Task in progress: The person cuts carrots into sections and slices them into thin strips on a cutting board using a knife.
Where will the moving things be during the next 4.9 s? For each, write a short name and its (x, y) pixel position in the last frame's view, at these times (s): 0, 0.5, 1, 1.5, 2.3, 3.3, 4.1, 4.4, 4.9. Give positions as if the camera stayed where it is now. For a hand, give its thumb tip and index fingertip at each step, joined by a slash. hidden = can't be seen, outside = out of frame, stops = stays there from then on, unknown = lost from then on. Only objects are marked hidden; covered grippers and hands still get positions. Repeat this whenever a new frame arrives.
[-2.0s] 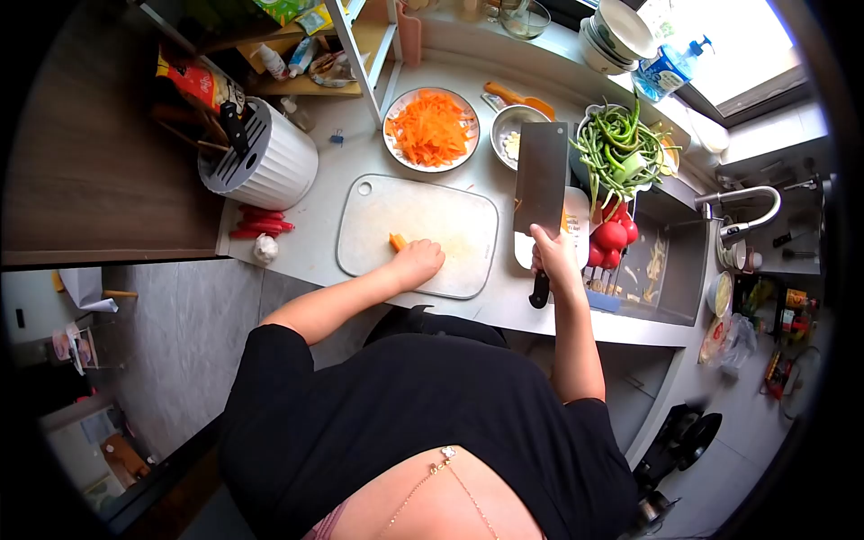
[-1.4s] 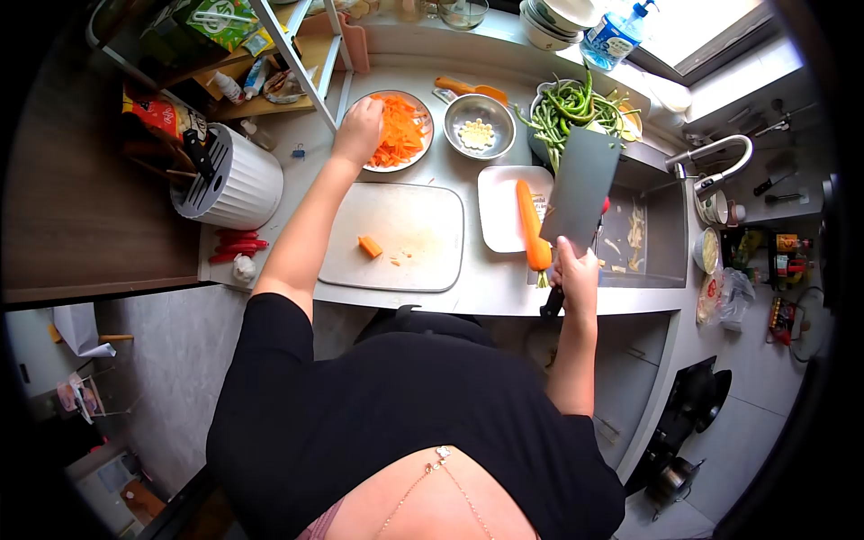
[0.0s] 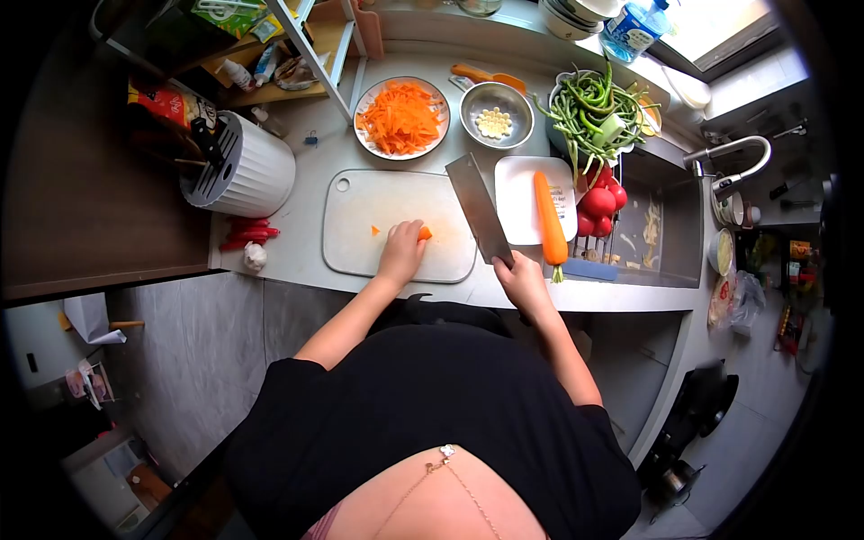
steel cleaver with black handle: (481, 215) (471, 212) (435, 218) (422, 223) (419, 226) (460, 213) (447, 214) (446, 216) (437, 202)
short carrot section: (423, 232) (420, 233) (431, 232) (430, 233) (430, 234) (433, 227) (440, 232) stops
left hand: (424, 240)/(423, 228) (415, 239)/(411, 224) (426, 243)/(424, 232) (428, 245)/(432, 231) (426, 247)/(431, 231) (427, 224)/(427, 210) (438, 232)/(436, 227) stops
right hand: (496, 259)/(501, 263) (488, 256)/(493, 261) (457, 257)/(465, 262) (453, 265)/(461, 268) (449, 268)/(454, 268) (478, 259)/(485, 266) (464, 259)/(471, 267) (462, 260)/(469, 269) (457, 243)/(463, 250)

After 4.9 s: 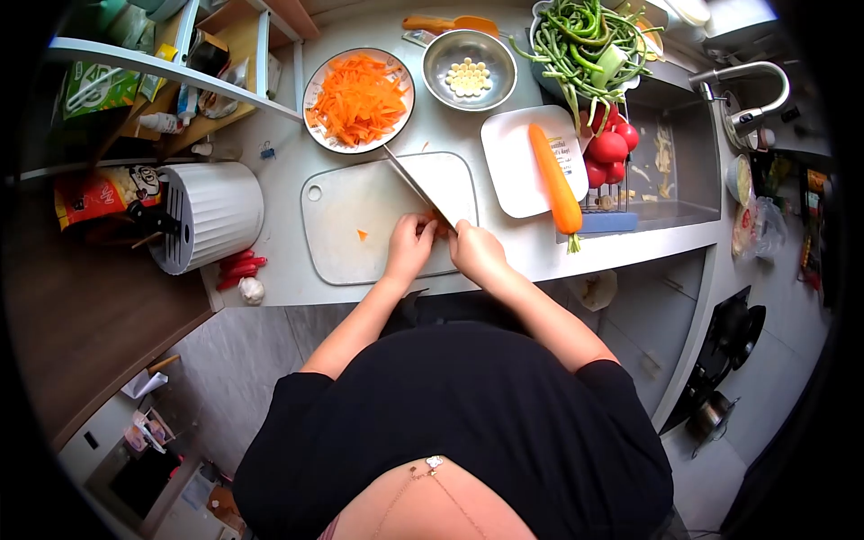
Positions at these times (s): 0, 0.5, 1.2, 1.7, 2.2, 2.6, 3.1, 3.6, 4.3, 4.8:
steel cleaver with black handle: (421, 190) (437, 203) (424, 189) (437, 202) (430, 198) (425, 184) (436, 192) (418, 215) (413, 216) (400, 198)
left hand: (434, 223)/(429, 224) (437, 221)/(433, 227) (437, 221)/(433, 226) (436, 223)/(434, 226) (437, 222)/(433, 226) (429, 225)/(428, 227) (432, 226)/(421, 220) (423, 247)/(424, 236) (427, 243)/(428, 232) (418, 248)/(423, 233)
right hand: (453, 233)/(463, 238) (468, 248)/(476, 254) (454, 232)/(463, 236) (467, 249)/(476, 254) (459, 243)/(468, 248) (454, 224)/(462, 228) (465, 238)/(474, 244) (459, 257)/(470, 261) (452, 260)/(461, 261) (435, 237)/(446, 237)

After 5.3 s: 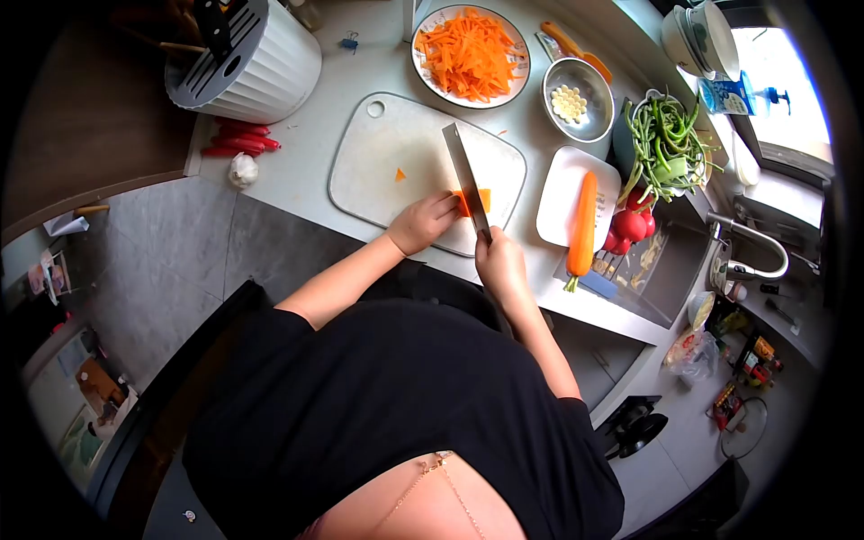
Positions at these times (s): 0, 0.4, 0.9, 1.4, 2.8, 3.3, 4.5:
steel cleaver with black handle: (467, 184) (459, 175) (464, 180) (455, 170) (460, 187) (452, 185) (448, 164)
right hand: (480, 234)/(487, 243) (474, 230)/(481, 236) (478, 229)/(485, 240) (469, 223)/(476, 226) (475, 237)/(484, 246) (474, 240)/(483, 245) (462, 217)/(472, 219)

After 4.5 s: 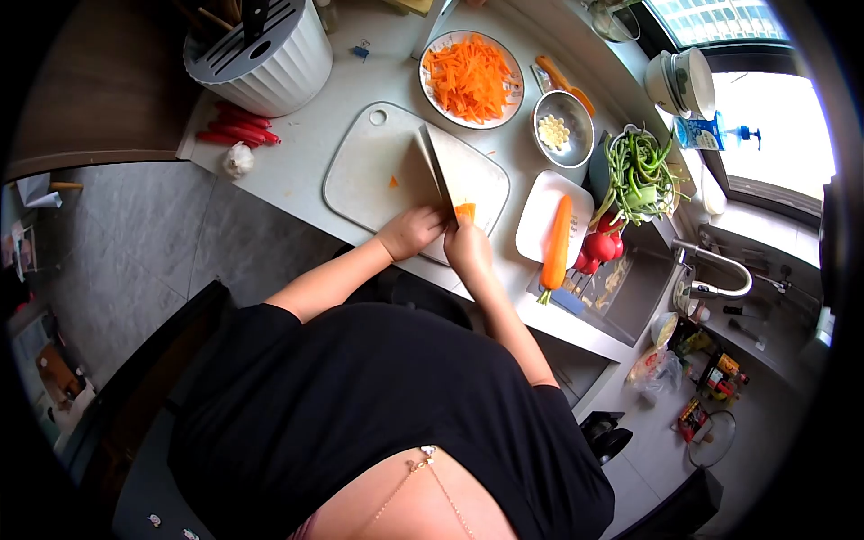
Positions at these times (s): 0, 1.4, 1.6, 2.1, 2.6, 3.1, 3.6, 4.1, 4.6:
steel cleaver with black handle: (440, 177) (495, 198) (482, 204) (481, 199) (478, 194) (481, 189) (482, 184) (475, 182) (479, 210)
left hand: (439, 231)/(447, 222) (449, 232)/(459, 224) (454, 236)/(467, 226) stops
right hand: (449, 227)/(458, 230) (493, 244)/(496, 253) (485, 249)/(489, 258) (485, 245)/(486, 252) (487, 241)/(490, 249) (490, 237)/(494, 245) (490, 231)/(494, 241) (484, 228)/(488, 234) (486, 255)/(490, 262)

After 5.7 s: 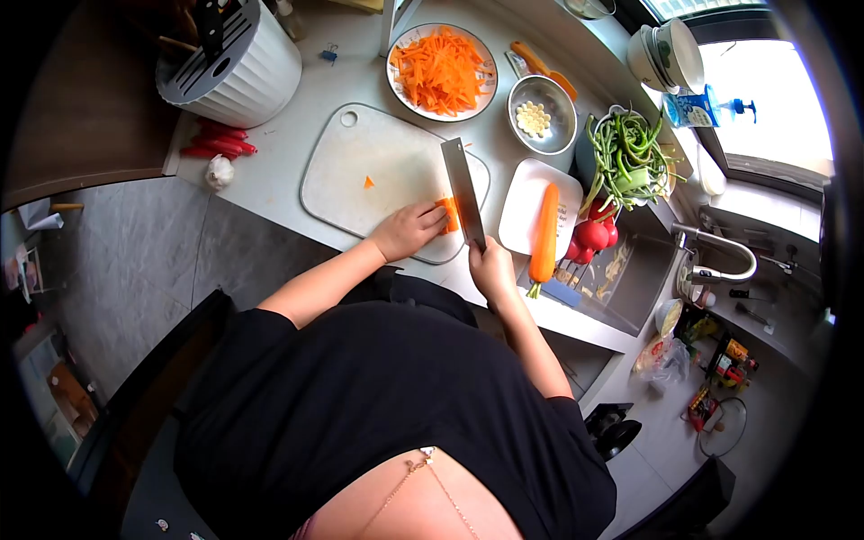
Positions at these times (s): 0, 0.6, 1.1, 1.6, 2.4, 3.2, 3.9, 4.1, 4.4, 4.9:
steel cleaver with black handle: (464, 193) (453, 181) (453, 183) (456, 194) (455, 176) (454, 182) (450, 205) (447, 199) (455, 202) (444, 186)
right hand: (473, 242)/(478, 250) (466, 226)/(471, 234) (464, 229)/(468, 236) (466, 240)/(471, 249) (462, 221)/(466, 229) (463, 229)/(470, 231) (462, 253)/(468, 254) (458, 246)/(464, 244) (466, 251)/(471, 256) (455, 230)/(460, 232)

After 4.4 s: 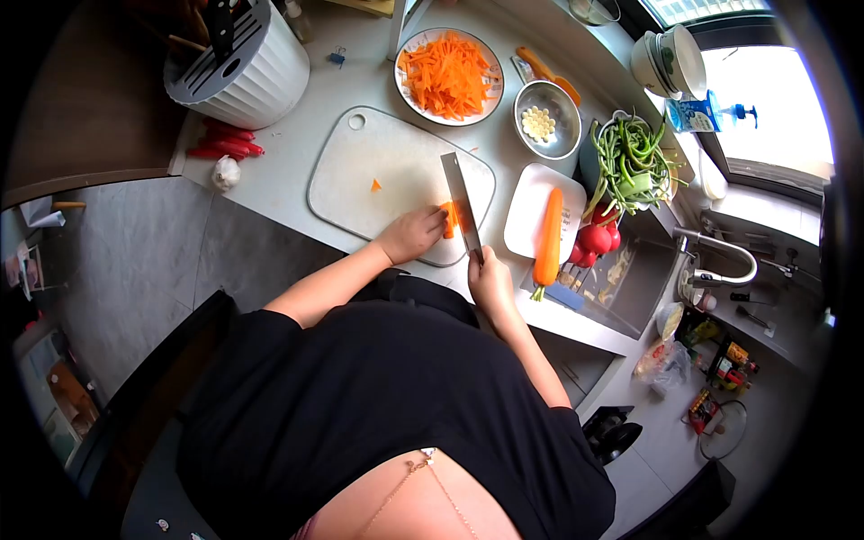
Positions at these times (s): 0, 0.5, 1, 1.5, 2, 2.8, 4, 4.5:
steel cleaver with black handle: (462, 205) (451, 190) (451, 212) (453, 212) (453, 180) (446, 208) (446, 200) (440, 181)
right hand: (473, 254)/(477, 259) (461, 233)/(466, 235) (463, 257)/(468, 261) (465, 257)/(471, 264) (462, 230)/(466, 233) (459, 250)/(465, 254) (455, 248)/(459, 254) (446, 229)/(451, 233)

